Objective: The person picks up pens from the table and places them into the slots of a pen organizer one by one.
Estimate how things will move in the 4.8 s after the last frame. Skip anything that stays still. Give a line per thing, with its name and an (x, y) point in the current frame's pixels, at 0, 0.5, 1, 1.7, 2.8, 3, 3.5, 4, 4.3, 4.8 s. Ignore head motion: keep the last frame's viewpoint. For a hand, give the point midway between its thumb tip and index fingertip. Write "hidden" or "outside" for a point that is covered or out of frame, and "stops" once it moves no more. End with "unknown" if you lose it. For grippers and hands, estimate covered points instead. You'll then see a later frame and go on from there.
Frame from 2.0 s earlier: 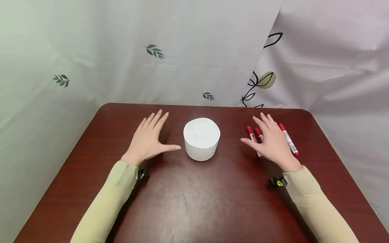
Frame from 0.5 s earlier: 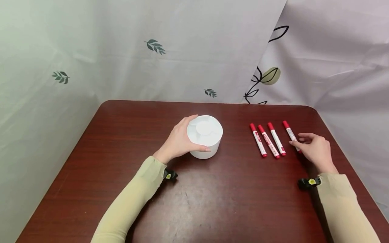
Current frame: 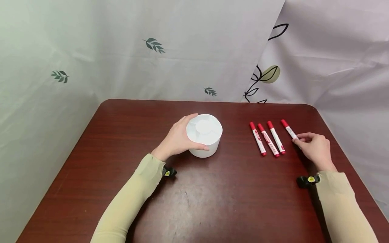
red and white marker: (291, 133) (295, 124) (285, 123) (271, 108) (224, 116) (220, 121) (218, 122) (197, 113) stops
right hand: (296, 139) (304, 127) (294, 119) (283, 100) (227, 108) (221, 115) (216, 119) (219, 122) (229, 125) (236, 129)

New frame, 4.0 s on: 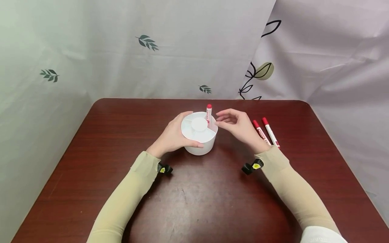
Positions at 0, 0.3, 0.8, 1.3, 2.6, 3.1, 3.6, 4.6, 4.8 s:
red and white marker: (270, 132) (270, 132) (270, 132) (270, 132) (270, 132) (271, 132) (271, 132) (271, 127) (271, 123)
right hand: (214, 119) (224, 123) (231, 126) (247, 120) (275, 129) (274, 135) (273, 138) (275, 133) (276, 131)

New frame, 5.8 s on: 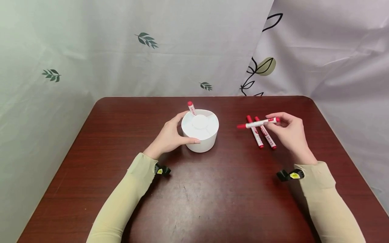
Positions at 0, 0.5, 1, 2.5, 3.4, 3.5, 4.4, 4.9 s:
red and white marker: (258, 123) (258, 112) (255, 104) (215, 121) (199, 107) stops
right hand: (266, 119) (264, 104) (264, 94) (215, 115) (218, 115) (219, 115) (239, 113) (255, 112)

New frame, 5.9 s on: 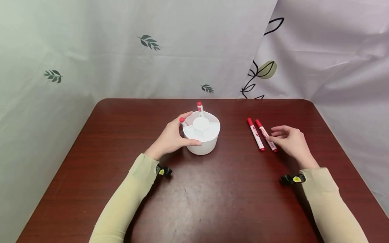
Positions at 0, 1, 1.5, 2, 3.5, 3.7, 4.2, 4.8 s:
red and white marker: (266, 136) (266, 131) (270, 126) (271, 117) (229, 121) (225, 123) (217, 127) (216, 128)
right hand: (269, 134) (273, 135) (280, 125) (283, 111) (234, 112) (228, 113) (215, 122) (215, 123)

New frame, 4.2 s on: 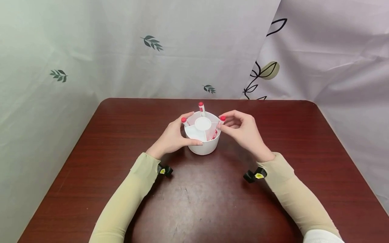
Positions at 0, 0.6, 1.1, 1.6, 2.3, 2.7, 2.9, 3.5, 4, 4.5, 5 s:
red and white marker: (218, 128) (217, 128) (218, 127) (205, 110) stops
red and white marker: (257, 138) (257, 138) (257, 138) (257, 138) (257, 138) (257, 138) (257, 138) (260, 134) (260, 133) (262, 130) (263, 122)
right hand: (217, 122) (217, 123) (221, 125) (237, 124) (255, 119) (265, 120) (265, 124) (260, 143) (265, 139) (270, 130) (273, 119)

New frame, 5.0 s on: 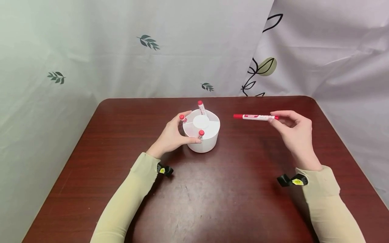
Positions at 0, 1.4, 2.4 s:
red and white marker: (256, 117) (238, 113) (217, 126)
right hand: (271, 115) (255, 105) (219, 116)

